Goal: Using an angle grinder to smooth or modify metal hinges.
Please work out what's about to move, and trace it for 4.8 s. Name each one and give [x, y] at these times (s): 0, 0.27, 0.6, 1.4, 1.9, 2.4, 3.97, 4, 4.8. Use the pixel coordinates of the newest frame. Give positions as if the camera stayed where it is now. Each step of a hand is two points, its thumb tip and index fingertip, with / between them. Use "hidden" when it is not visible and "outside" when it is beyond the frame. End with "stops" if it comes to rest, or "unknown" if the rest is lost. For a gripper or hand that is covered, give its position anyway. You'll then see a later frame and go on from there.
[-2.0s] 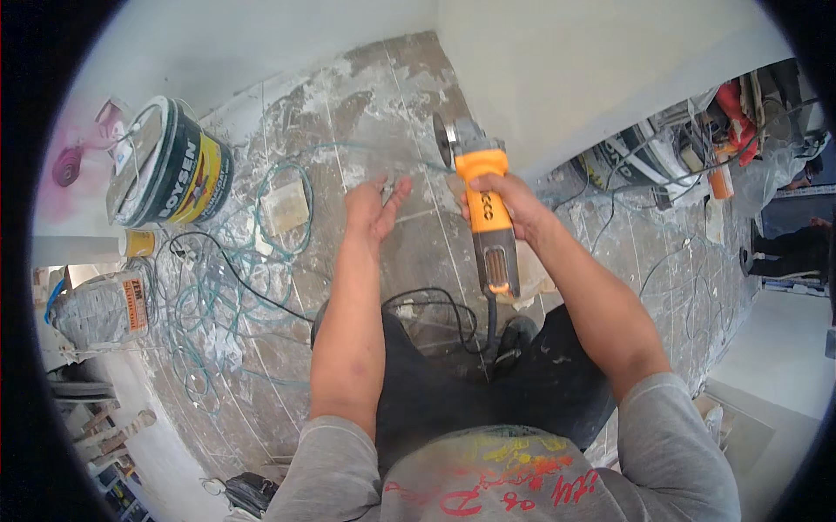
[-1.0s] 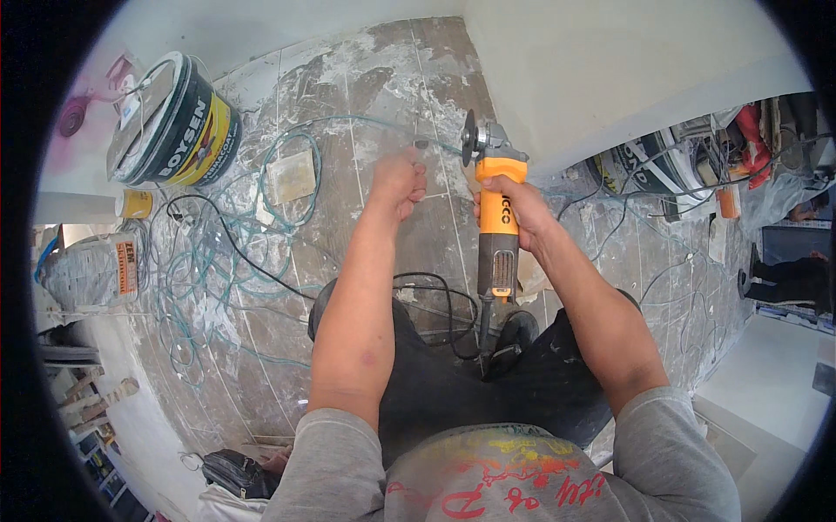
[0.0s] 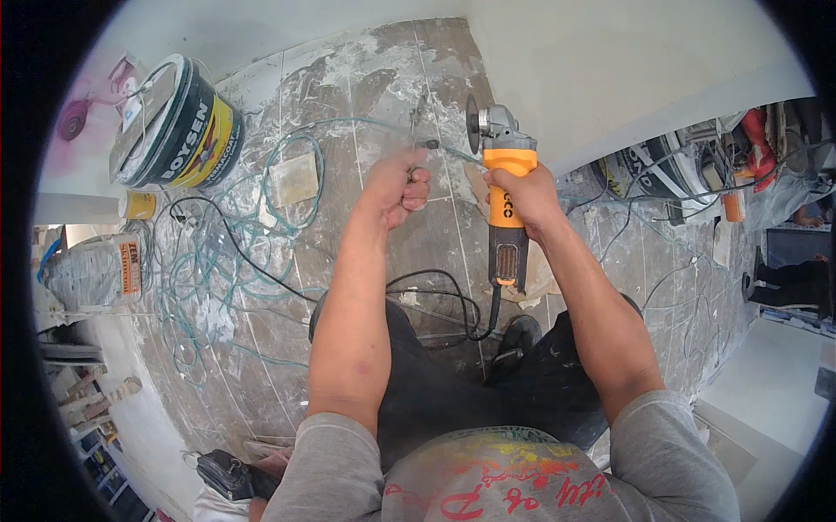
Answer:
orange angle grinder: [508, 204] [518, 191] [534, 197] [528, 202] [491, 187] [491, 185] [521, 176] [521, 175] [534, 179]
silver metal hinge: [414, 144] [411, 163] [397, 170] [406, 210] [443, 225] [444, 219] [436, 203] [436, 203] [451, 215]
left hand: [419, 153]/[428, 156] [417, 169]/[421, 168] [405, 191]/[390, 187] [453, 209]/[442, 221] [485, 287]/[462, 262] [489, 288]/[472, 274] [410, 202]/[410, 237] [409, 200]/[412, 233] [430, 216]/[427, 248]
right hand: [489, 176]/[496, 170] [500, 167]/[503, 162] [512, 172]/[516, 162] [516, 163]/[505, 166] [473, 147]/[471, 150] [473, 143]/[469, 150] [514, 150]/[487, 128] [516, 149]/[488, 128] [521, 153]/[499, 136]

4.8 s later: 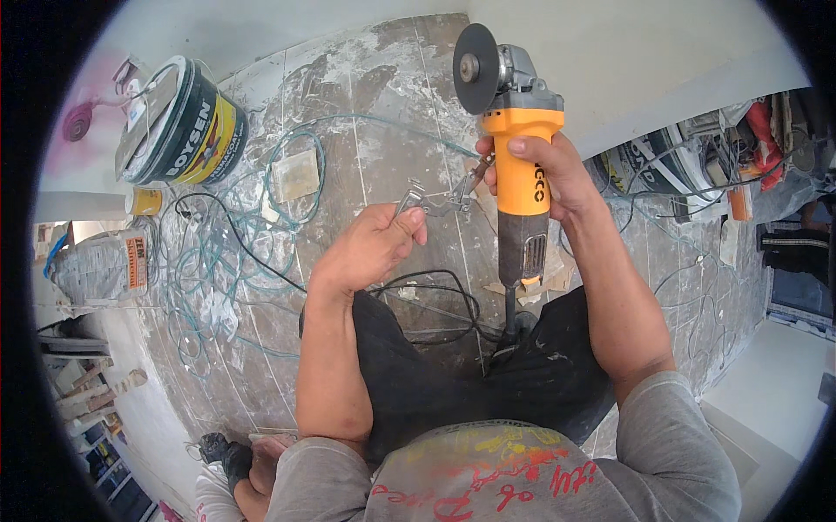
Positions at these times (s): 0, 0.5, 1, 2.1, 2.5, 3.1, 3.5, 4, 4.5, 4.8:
orange angle grinder: [524, 172] [529, 155] [521, 165] [498, 184] [504, 209] [498, 229] [502, 225] [501, 226] [502, 232] [517, 233]
silver metal hinge: [440, 209] [442, 194] [447, 213] [368, 142] [369, 143] [384, 152] [385, 155] [391, 153] [397, 142] [397, 142]
left hand: [420, 210]/[419, 242] [405, 193]/[423, 222] [437, 226]/[429, 252] [392, 176]/[381, 189] [395, 174]/[384, 187] [406, 175]/[395, 188] [408, 175]/[398, 187] [412, 173]/[401, 188] [422, 174]/[413, 179] [420, 178]/[412, 183]
right hand: [509, 146]/[489, 129] [521, 130]/[496, 111] [504, 145]/[489, 131] [481, 185]/[496, 160] [493, 218]/[518, 198] [491, 213]/[489, 210] [497, 208]/[490, 212] [488, 213]/[493, 208] [498, 223]/[510, 213] [512, 221]/[525, 209]

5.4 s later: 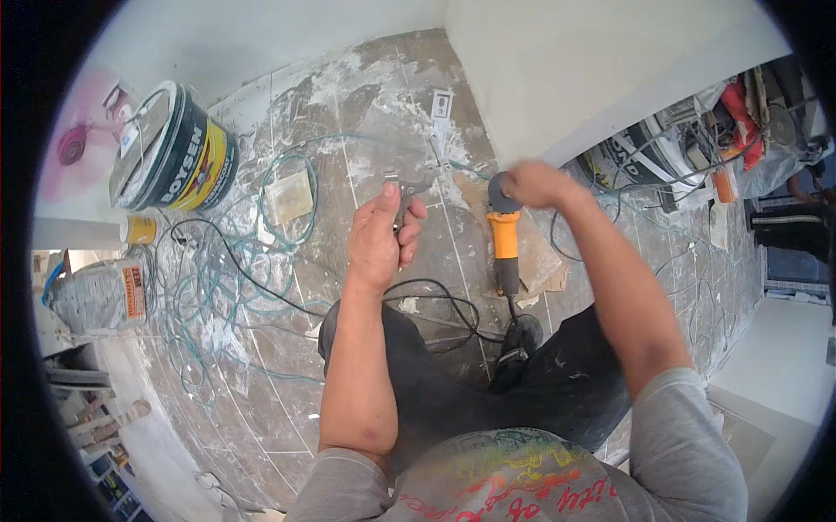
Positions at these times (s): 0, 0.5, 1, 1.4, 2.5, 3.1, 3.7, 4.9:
silver metal hinge: [418, 183] [509, 154] [515, 136] [473, 101] [443, 110] [435, 120] [439, 122] [407, 120]
left hand: [387, 182]/[418, 215] [474, 138]/[490, 199] [467, 124]/[496, 177] [418, 108]/[456, 146] [383, 105]/[416, 132] [421, 120]/[421, 135] [421, 127]/[425, 141] [396, 127]/[406, 127]
right hand: [508, 194]/[517, 193] [534, 63]/[517, 88] [587, 50]/[565, 66] [551, 31]/[525, 41] [476, 111]/[492, 95] [473, 119]/[479, 103] [470, 114]/[474, 94] [491, 212]/[511, 217]

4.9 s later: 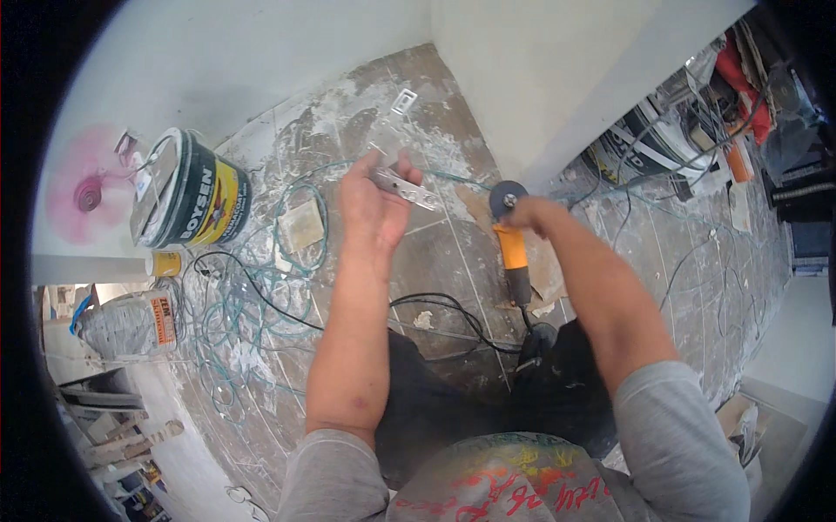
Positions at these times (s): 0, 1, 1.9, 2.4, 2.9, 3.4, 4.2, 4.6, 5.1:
orange angle grinder: [512, 247] [487, 188] [505, 173] [495, 190] [490, 197] [485, 200] [505, 198] [514, 185] [510, 178]
silver metal hinge: [388, 146] [354, 172] [353, 161] [354, 165] [394, 167] [403, 169] [432, 166] [387, 160] [415, 170]
left hand: [378, 155]/[388, 152] [339, 180]/[347, 188] [334, 174]/[340, 182] [378, 192]/[364, 166] [416, 205]/[390, 158] [422, 204]/[396, 149] [437, 204]/[419, 151] [398, 186]/[391, 173] [392, 178]/[397, 179]
right hand: [495, 223]/[517, 225] [475, 190]/[465, 176] [496, 194]/[476, 178] [470, 207]/[476, 177] [470, 196]/[474, 176] [461, 198]/[465, 181] [488, 176]/[480, 181] [496, 166]/[490, 169] [494, 159]/[487, 153]

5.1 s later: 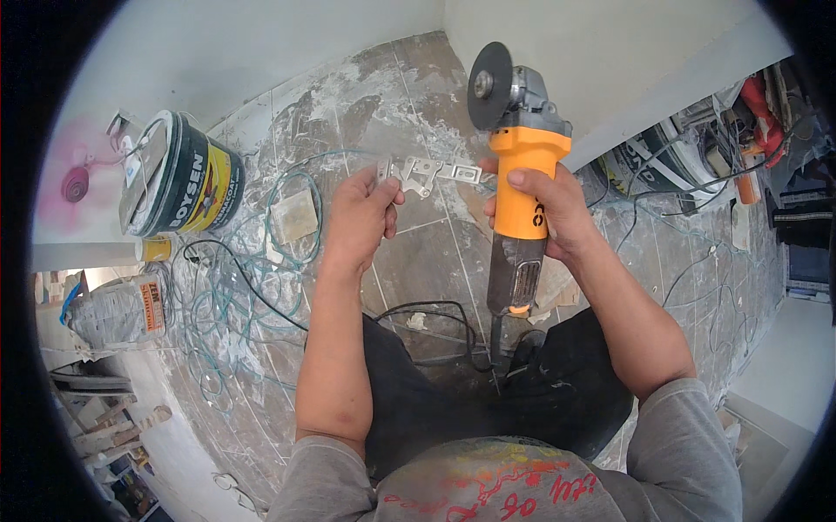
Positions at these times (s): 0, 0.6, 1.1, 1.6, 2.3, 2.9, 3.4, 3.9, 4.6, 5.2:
orange angle grinder: [524, 192] [514, 181] [520, 179] [515, 188] [492, 221] [485, 232] [506, 251] [485, 241] [484, 215] [489, 235]
silver metal hinge: [421, 175] [439, 186] [443, 203] [421, 199] [394, 217] [395, 234] [337, 199] [325, 191] [320, 168] [349, 201]
left hand: [394, 180]/[399, 181] [432, 207]/[428, 197] [426, 244]/[413, 212] [384, 236]/[391, 189] [289, 195]/[330, 231] [304, 159]/[317, 198] [257, 125]/[315, 137] [222, 158]/[283, 154] [265, 150]/[293, 161] [294, 135]/[314, 159]
right hand: [510, 173]/[501, 162] [500, 169]/[493, 149] [500, 167]/[497, 156] [490, 182]/[488, 166] [472, 202]/[468, 199] [466, 215]/[460, 212] [498, 277]/[493, 244] [481, 265]/[481, 217] [484, 242]/[486, 194] [487, 260]/[479, 212]

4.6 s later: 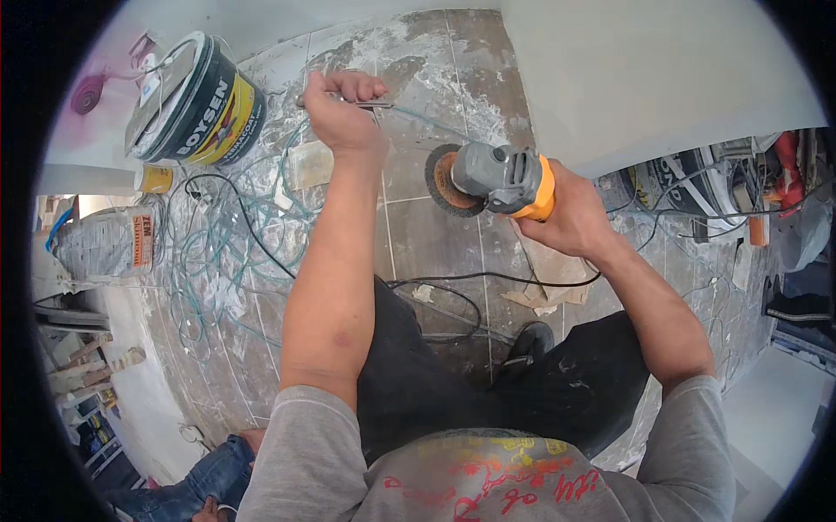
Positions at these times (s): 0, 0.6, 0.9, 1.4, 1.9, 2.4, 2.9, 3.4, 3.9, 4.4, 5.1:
orange angle grinder: [529, 193] [528, 214] [526, 208] [529, 204] [531, 202] [552, 201] [553, 194] [548, 220] [525, 236] [530, 232] [532, 227]
silver metal hinge: [370, 107] [390, 150] [393, 151] [399, 150] [402, 150] [408, 145] [401, 154] [403, 136] [396, 150] [406, 152] [407, 153]
left hand: [312, 75]/[342, 93] [343, 69]/[363, 97] [354, 67]/[368, 98] [358, 66]/[371, 97] [363, 63]/[373, 96] [340, 68]/[360, 94] [340, 77]/[355, 97] [371, 56]/[390, 81] [325, 56]/[365, 86] [340, 59]/[375, 91] [344, 58]/[375, 89]
right hand: [525, 220]/[533, 172] [523, 239]/[521, 189] [523, 234]/[523, 187] [524, 231]/[526, 184] [527, 230]/[528, 183] [530, 201]/[530, 187] [538, 202]/[543, 179] [537, 228]/[524, 211] [525, 234]/[505, 221] [516, 232]/[511, 217] [526, 220]/[515, 211]

